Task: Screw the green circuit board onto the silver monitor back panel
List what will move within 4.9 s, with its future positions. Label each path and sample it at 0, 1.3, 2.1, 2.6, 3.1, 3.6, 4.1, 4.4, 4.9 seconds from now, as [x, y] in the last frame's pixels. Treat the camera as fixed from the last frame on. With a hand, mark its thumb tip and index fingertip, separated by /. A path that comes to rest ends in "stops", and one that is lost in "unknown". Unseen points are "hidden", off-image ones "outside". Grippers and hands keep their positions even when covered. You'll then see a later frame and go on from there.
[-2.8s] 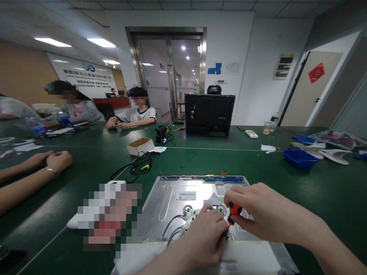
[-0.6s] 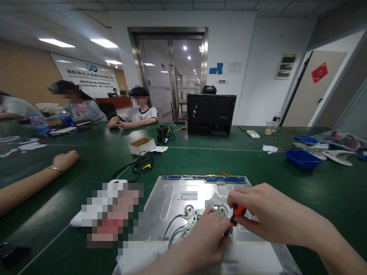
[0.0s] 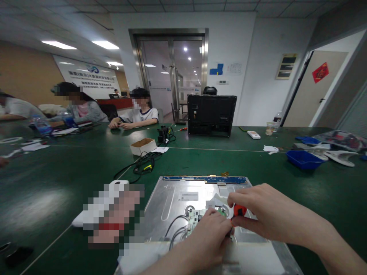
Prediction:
right hand: [237, 219]/[238, 217] [235, 216]/[239, 214] [244, 223]/[238, 221] [243, 220]/[239, 217] [242, 217]/[238, 215] [245, 217]/[238, 215] [243, 217]/[236, 213] [239, 218]/[236, 213] [236, 214]/[234, 209]

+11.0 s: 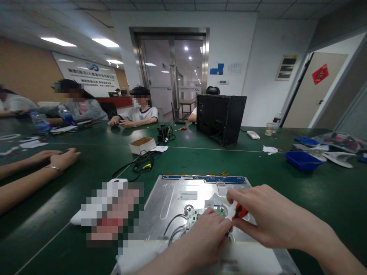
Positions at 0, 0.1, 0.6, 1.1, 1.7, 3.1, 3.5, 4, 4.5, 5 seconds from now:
right hand: [239, 220]/[235, 214] [244, 220]/[236, 215] [236, 216]/[239, 215] [236, 218]/[239, 215] [236, 217]/[235, 213] [239, 226]/[230, 217] [235, 214]/[231, 210] [229, 213]/[235, 210] [239, 214]/[236, 215] [239, 211]/[236, 213]

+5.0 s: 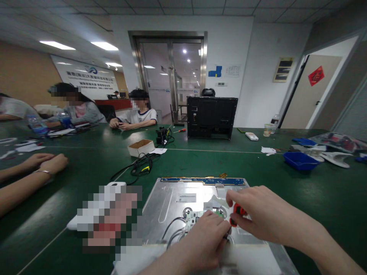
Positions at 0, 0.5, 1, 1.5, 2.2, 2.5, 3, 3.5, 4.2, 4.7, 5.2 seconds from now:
right hand: [238, 213]/[235, 215] [232, 213]/[237, 217] [234, 218]/[233, 214] [240, 219]/[235, 217] [239, 217]/[232, 214] [240, 218]/[232, 215] [239, 217]/[234, 215] [230, 213]/[235, 213] [233, 218]/[233, 212] [242, 220]/[233, 215] [231, 211]/[236, 213]

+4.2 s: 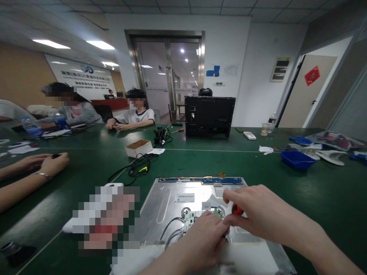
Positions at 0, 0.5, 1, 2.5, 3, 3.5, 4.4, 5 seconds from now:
right hand: [230, 218]/[231, 212] [239, 219]/[231, 214] [228, 210]/[234, 212] [236, 217]/[231, 213] [236, 218]/[228, 212] [234, 215]/[228, 211] [229, 214]/[230, 211] [232, 212]/[229, 210]

